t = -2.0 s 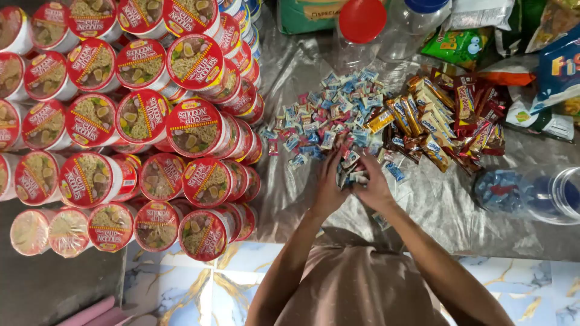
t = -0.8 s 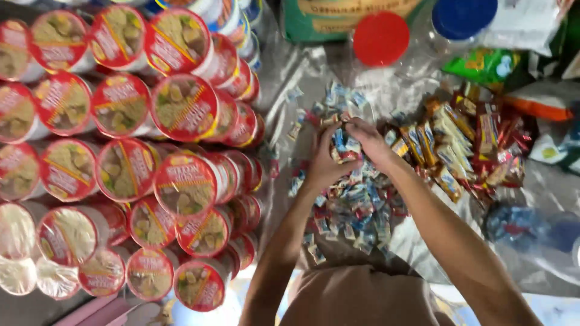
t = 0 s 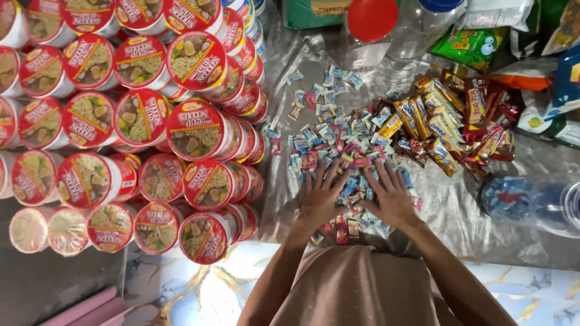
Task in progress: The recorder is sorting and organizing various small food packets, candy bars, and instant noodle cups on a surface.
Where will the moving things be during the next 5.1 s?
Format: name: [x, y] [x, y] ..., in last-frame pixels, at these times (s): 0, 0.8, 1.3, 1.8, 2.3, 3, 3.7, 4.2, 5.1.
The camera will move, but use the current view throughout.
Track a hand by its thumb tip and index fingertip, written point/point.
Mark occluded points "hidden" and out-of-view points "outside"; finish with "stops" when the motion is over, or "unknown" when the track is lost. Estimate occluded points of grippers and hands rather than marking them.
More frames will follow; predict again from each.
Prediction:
pile of small wrapped candies: [344, 158] [341, 138] [337, 142] [341, 138] stops
small blue wrapped candy: hidden hidden hidden [358, 158] [444, 173] hidden hidden hidden hidden
left hand: [351, 212]/[349, 170] [347, 187]/[338, 163] [323, 234]/[307, 189] [348, 170]/[341, 157] [432, 176]/[432, 175] outside [353, 180]/[355, 171] [335, 180]/[340, 172] [326, 171]/[321, 158]
right hand: [360, 199]/[366, 165] [351, 194]/[366, 164] [348, 178]/[352, 160] [368, 162]/[371, 159] [461, 182]/[455, 182] outside [411, 172]/[408, 167] [396, 178]/[392, 174] [341, 169]/[339, 163]

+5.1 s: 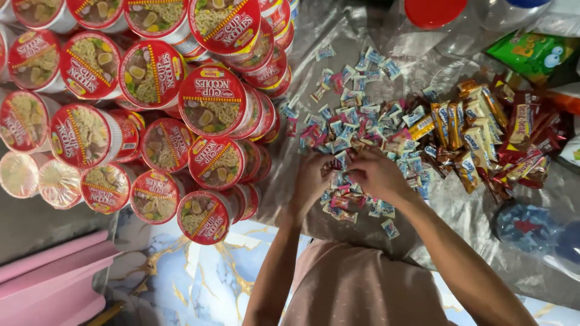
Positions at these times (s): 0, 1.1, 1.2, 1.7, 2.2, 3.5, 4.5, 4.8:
small blue wrapped candy: hidden [345, 164] [354, 164] [442, 194] outside hidden hidden hidden
small blue wrapped candy: hidden hidden hidden hidden hidden [422, 192] outside hidden
left hand: [335, 173]/[332, 157] [336, 167]/[334, 165] [344, 169]/[344, 166] [433, 182]/[431, 178] outside [417, 190]/[422, 186] outside [543, 206]/[554, 195]
right hand: [351, 174]/[350, 167] [361, 173]/[361, 160] [359, 171]/[358, 154] [451, 201]/[446, 202] outside [424, 200]/[430, 192] outside outside

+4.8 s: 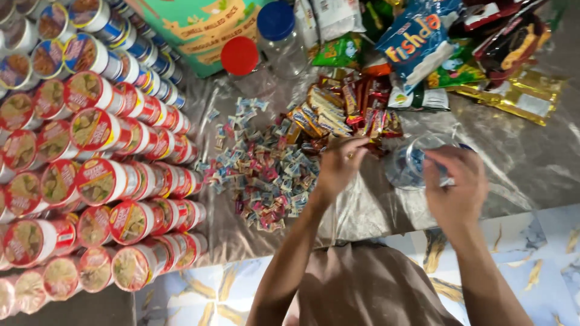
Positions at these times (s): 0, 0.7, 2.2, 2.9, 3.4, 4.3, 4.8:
pile of small wrapped candies: [261, 170] [261, 170] [261, 170] [261, 170] [274, 167] [271, 174] [260, 173]
left hand: [365, 148]/[368, 137] [322, 199]/[310, 185] [359, 147]/[358, 135] [269, 200]/[265, 191] [290, 194]/[265, 168] [285, 221]/[268, 193] [268, 234]/[250, 203]
right hand: [426, 161]/[427, 154] [323, 186]/[327, 186] [429, 146]/[433, 143] [304, 188]/[302, 182] [284, 181]/[289, 157] [311, 207]/[320, 185] [350, 212]/[355, 189]

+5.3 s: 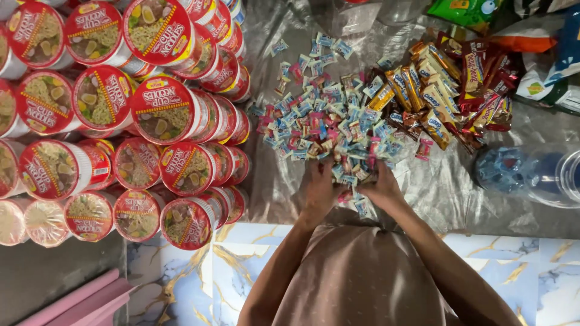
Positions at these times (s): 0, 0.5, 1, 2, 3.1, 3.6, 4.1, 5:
small blue wrapped candy: hidden hidden [343, 156] [544, 168] hidden hidden hidden hidden
small blue wrapped candy: hidden hidden hidden hidden hidden [311, 118] [361, 131] [490, 165]
left hand: [346, 189]/[333, 157] [323, 177]/[320, 150] [340, 169]/[333, 153] [523, 163]/[530, 155] [419, 151]/[418, 136] [303, 132]/[305, 122] [309, 132]/[307, 122] [484, 155]/[475, 156]
right hand: [355, 189]/[374, 160] [377, 172]/[370, 158] [355, 158]/[353, 157] [564, 173]/[559, 168] [483, 153]/[485, 147] [321, 131]/[318, 125] [311, 137]/[311, 120] [508, 170]/[501, 166]

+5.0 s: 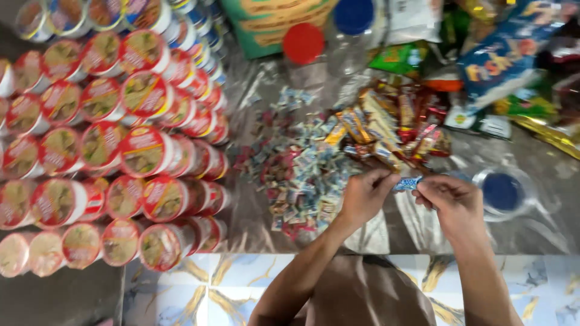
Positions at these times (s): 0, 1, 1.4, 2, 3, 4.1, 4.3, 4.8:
clear plastic jar of blue candies: [489, 193] [489, 193] [489, 193] [489, 193] [489, 193] [466, 186] [462, 182] [454, 180]
blue jar lid: [501, 192] [501, 192] [501, 192] [468, 184] outside [468, 180] [499, 189] [471, 178]
left hand: [396, 176]/[393, 178] [466, 178]/[472, 165] [405, 235]/[412, 229] [459, 238]/[449, 204] outside [481, 205]/[447, 164] [479, 199]/[440, 162] [474, 198]/[441, 160]
right hand: [422, 186]/[419, 183] [516, 186]/[514, 182] [509, 218]/[505, 215] [485, 199]/[489, 180] outside [455, 169]/[482, 156] [496, 225]/[487, 177] [470, 206]/[448, 173]

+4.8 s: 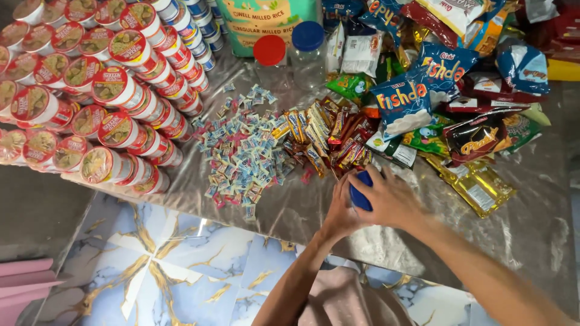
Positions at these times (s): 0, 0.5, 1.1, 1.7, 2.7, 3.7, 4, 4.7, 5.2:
clear plastic jar of blue candies: [362, 195] [350, 199] [230, 175] [209, 122] [232, 78] [237, 69] stops
blue jar lid: [365, 189] [351, 196] [228, 167] [205, 120] [230, 65] [231, 51] stops
empty clear jar with blue lid: [308, 56] [308, 56] [308, 56] [308, 56] [308, 56] [316, 73] [317, 75] [290, 196] [287, 209]
left hand: [377, 218]/[355, 173] [361, 228]/[335, 182] [239, 204]/[227, 151] [221, 153]/[205, 106] [248, 104]/[233, 70] [319, 99]/[302, 65] [310, 96]/[300, 72] [299, 224]/[282, 180] [307, 235]/[290, 188]
right hand: [359, 214]/[349, 180] [337, 217]/[338, 180] [263, 182]/[267, 153] [237, 135]/[250, 113] [249, 81]/[255, 63] [337, 71]/[358, 67] [342, 88]/[357, 83] [311, 208]/[324, 195] [277, 203]/[307, 170]

